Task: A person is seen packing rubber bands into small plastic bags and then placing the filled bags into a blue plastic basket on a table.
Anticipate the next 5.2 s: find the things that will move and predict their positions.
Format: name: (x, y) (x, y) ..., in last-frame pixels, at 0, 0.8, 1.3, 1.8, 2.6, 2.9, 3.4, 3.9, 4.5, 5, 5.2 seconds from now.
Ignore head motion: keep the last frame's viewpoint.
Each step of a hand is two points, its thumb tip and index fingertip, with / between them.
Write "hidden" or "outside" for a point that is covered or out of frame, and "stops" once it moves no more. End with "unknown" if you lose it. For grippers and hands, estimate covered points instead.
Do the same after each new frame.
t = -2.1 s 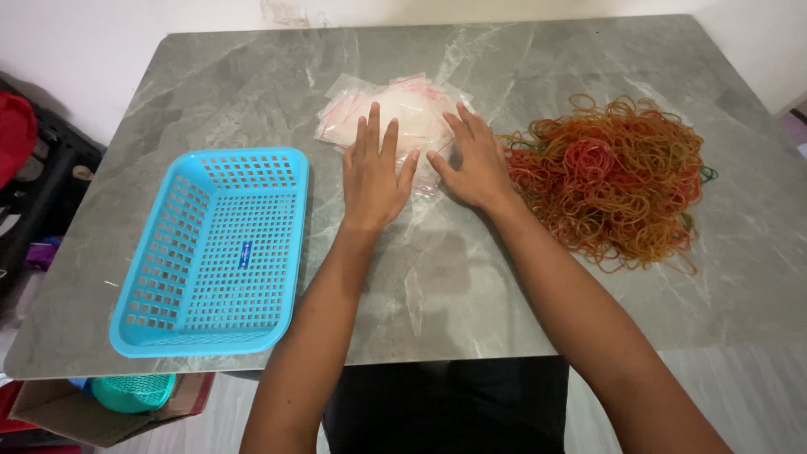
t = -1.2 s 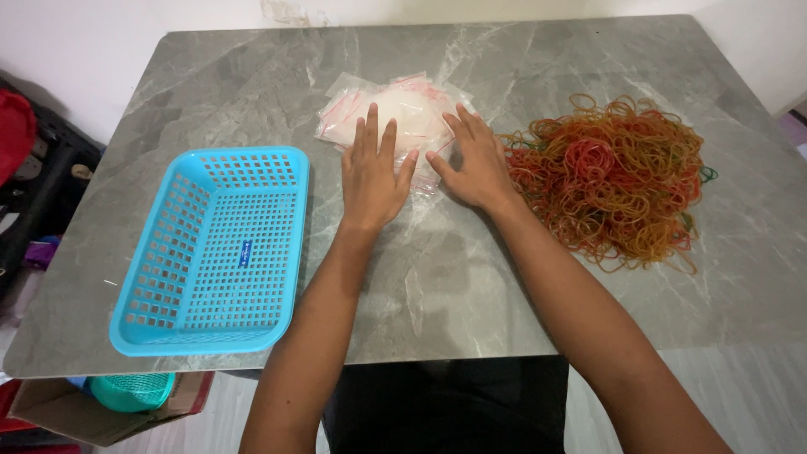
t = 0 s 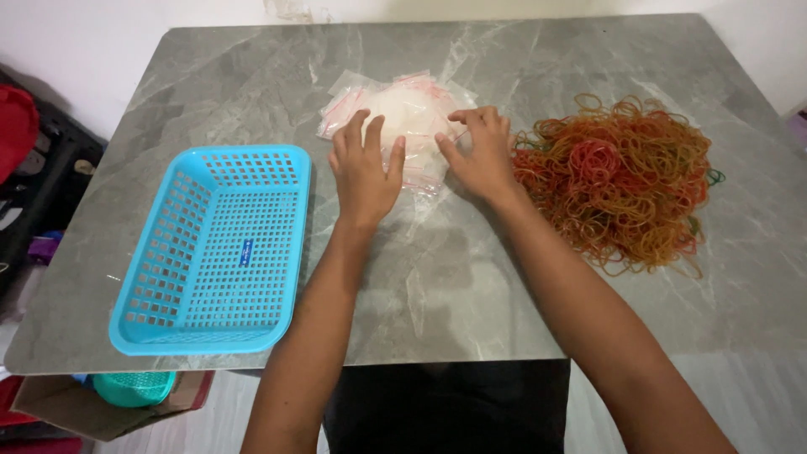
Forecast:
small clear zip bag: hidden (398, 127) (398, 128) (405, 127) (442, 171) (443, 169) (440, 170) (449, 170) (440, 184) (444, 173) (444, 170)
left hand: (403, 140)/(384, 121) (379, 114)/(366, 113) (379, 127)/(371, 125) (374, 113)/(371, 116) (416, 151)/(419, 152) (418, 150)/(421, 151) (416, 147)/(420, 145) (422, 154)/(425, 158) (445, 177)/(431, 178) (440, 186)/(434, 168) (432, 181)/(425, 170)
right hand: (437, 141)/(449, 122) (420, 112)/(427, 111) (423, 118)/(427, 116) (428, 110)/(422, 109) (475, 167)/(472, 163) (473, 161)/(468, 164) (470, 172)/(468, 170) (482, 161)/(477, 159) (456, 177)/(453, 164) (464, 166)/(469, 166) (467, 165)/(468, 164)

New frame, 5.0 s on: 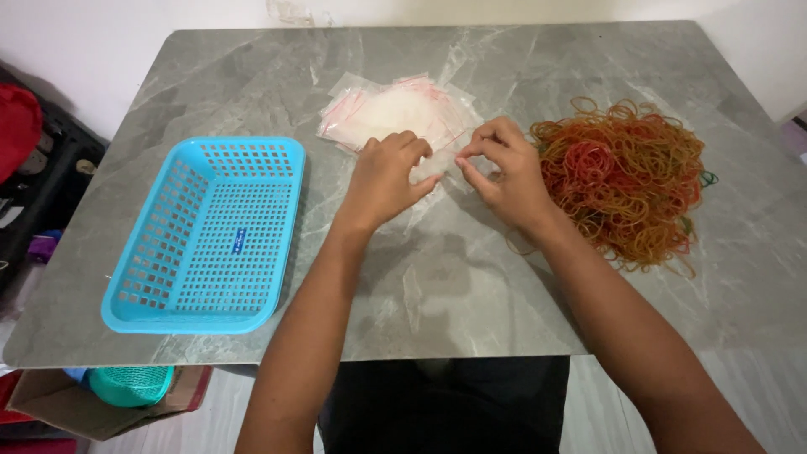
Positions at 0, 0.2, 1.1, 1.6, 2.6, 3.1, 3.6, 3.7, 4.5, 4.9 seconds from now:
small clear zip bag: (438, 165) (437, 163) (428, 170) (423, 180) (434, 167) stops
left hand: (434, 179)/(428, 161) (426, 174)/(420, 164) (420, 194)/(418, 160) (449, 210)/(452, 166) (464, 192)/(455, 141) (463, 194)/(452, 136) (462, 191)/(453, 141) stops
right hand: (457, 158)/(462, 157) (459, 156)/(461, 155) (457, 165)/(458, 163) (449, 191)/(451, 191) (452, 173)/(447, 174) (455, 171)/(453, 163) (459, 172)/(456, 163) (456, 170)/(453, 162) (456, 174)/(452, 165) (461, 165)/(454, 154)

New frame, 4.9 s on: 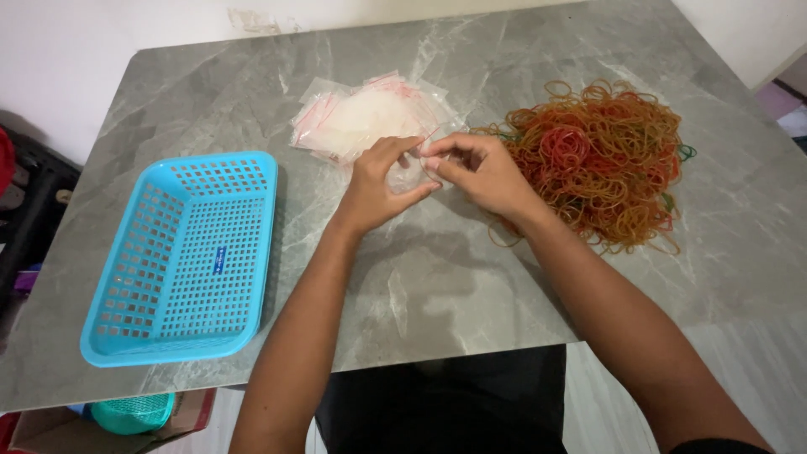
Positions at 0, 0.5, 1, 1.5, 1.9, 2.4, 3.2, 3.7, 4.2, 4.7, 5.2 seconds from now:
small clear zip bag: (407, 170) (415, 174) (424, 176) (428, 176) (434, 176) (439, 174) (437, 175) (429, 173) stops
tan rubber band: hidden hidden hidden (501, 164) (503, 161) (477, 157) (447, 170) (431, 178) stops
left hand: (438, 189)/(426, 141) (447, 190)/(430, 140) (455, 195)/(439, 143) (456, 193)/(441, 140) (463, 196)/(443, 142) (470, 192)/(444, 142) (470, 190)/(442, 140) (468, 185)/(435, 136) stops
right hand: (430, 165)/(423, 153) (505, 167)/(506, 161) (490, 182)/(497, 174) (504, 155)/(508, 154) (510, 149)/(509, 142) (488, 139)/(492, 131) (470, 153)/(472, 148) (473, 184)/(474, 178) (471, 185)/(478, 184) (482, 169)/(484, 165) (496, 165)/(493, 159)

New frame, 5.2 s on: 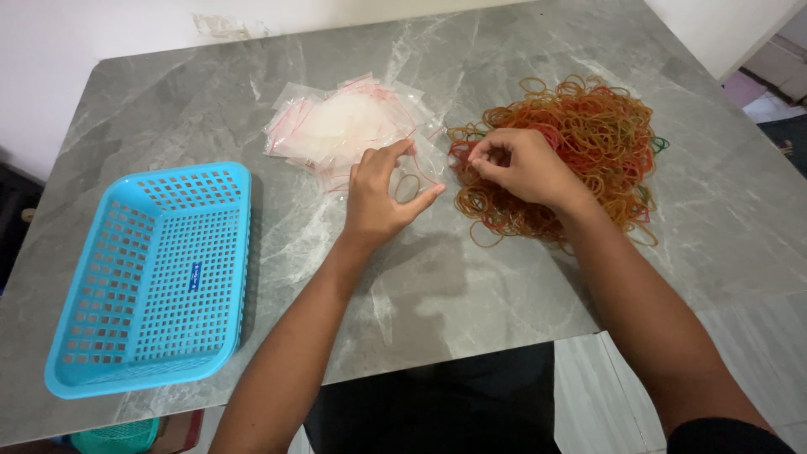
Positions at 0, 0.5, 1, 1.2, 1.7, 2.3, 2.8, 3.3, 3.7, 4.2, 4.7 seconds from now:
small clear zip bag: (409, 180) (416, 187) (425, 194) (425, 195) (421, 189) (418, 188) (401, 180) (395, 176) (397, 178) (405, 183) (411, 185)
tan rubber band: (407, 188) (414, 195) (422, 204) (421, 205) (419, 201) (416, 198) hidden hidden hidden hidden hidden
tan rubber band: (469, 166) (467, 157) (446, 177) (443, 178) (429, 179) (425, 179) (408, 173) (403, 171) (407, 174) (414, 180) (415, 179)
tan rubber band: hidden hidden hidden hidden hidden hidden hidden hidden (472, 198) (474, 180) (467, 155)
left hand: (442, 191)/(413, 142) (449, 201)/(424, 146) (456, 216)/(441, 159) (455, 214)/(440, 158) (452, 210)/(434, 157) (451, 206)/(431, 153) (437, 189)/(413, 140) (428, 181)/(405, 136) (435, 188)/(409, 140) (441, 194)/(417, 145) (445, 197)/(422, 147)
right hand: (475, 166)/(471, 161) (482, 151)/(477, 146) (461, 173)/(458, 168) (451, 180)/(449, 175) (445, 175)/(442, 171) (442, 181)/(437, 177) (461, 158)/(454, 150) (464, 204)/(462, 200) (473, 200)/(480, 193) (479, 181)/(482, 176) (479, 156)/(481, 149)

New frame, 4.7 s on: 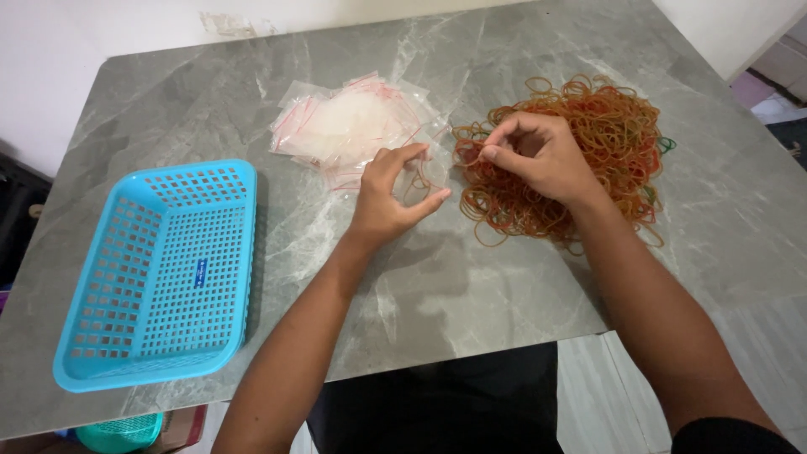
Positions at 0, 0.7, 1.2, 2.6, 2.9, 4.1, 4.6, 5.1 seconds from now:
small clear zip bag: (415, 183) (421, 183) (420, 181) (412, 176) (416, 175) (419, 175) (413, 169) (408, 167)
tan rubber band: (472, 154) (447, 168) (436, 168) (425, 172) (429, 173) (429, 174) hidden hidden
tan rubber band: hidden hidden hidden (477, 188) (472, 162) (443, 149) (428, 159) (423, 154)
left hand: (449, 196)/(426, 145) (453, 202)/(430, 146) (453, 199)/(428, 143) (445, 193)/(417, 139) (446, 194)/(420, 140) (450, 193)/(423, 141) (447, 188)/(414, 137) (442, 183)/(409, 134)
right hand: (484, 155)/(485, 147) (459, 168)/(462, 160) (446, 170)/(451, 164) (479, 189)/(487, 189) (483, 159)/(483, 158) (455, 151)/(458, 152) (460, 145)/(459, 149) (472, 194)/(467, 191)

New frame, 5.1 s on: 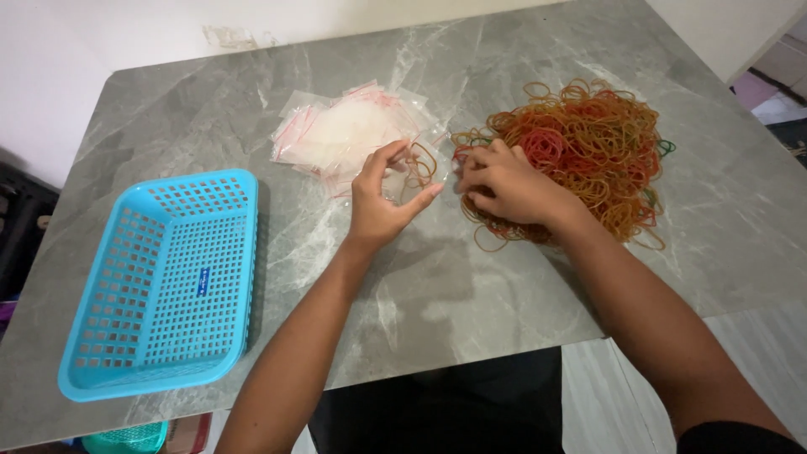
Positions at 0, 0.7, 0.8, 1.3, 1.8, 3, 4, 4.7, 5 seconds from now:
small clear zip bag: (409, 174) (410, 175) (411, 177) (417, 182) (426, 186) (412, 180) stops
tan rubber band: hidden (478, 196) (479, 192) (476, 149) (454, 165) (429, 166) (428, 165) (432, 169) (435, 171)
left hand: (442, 190)/(409, 142) (443, 195)/(411, 146) (445, 196)/(413, 147) (445, 197)/(423, 154) (454, 206)/(429, 155) (443, 195)/(415, 147) (444, 196)/(415, 150) (446, 203)/(420, 152) (448, 202)/(423, 151)
right hand: (473, 200)/(468, 197) (482, 194)/(488, 192) (486, 187)/(490, 187) (488, 147)/(493, 139) (469, 155)/(474, 152) (448, 206)/(447, 197) (498, 175)/(506, 176) (515, 171)/(518, 173) (517, 163)/(522, 163)

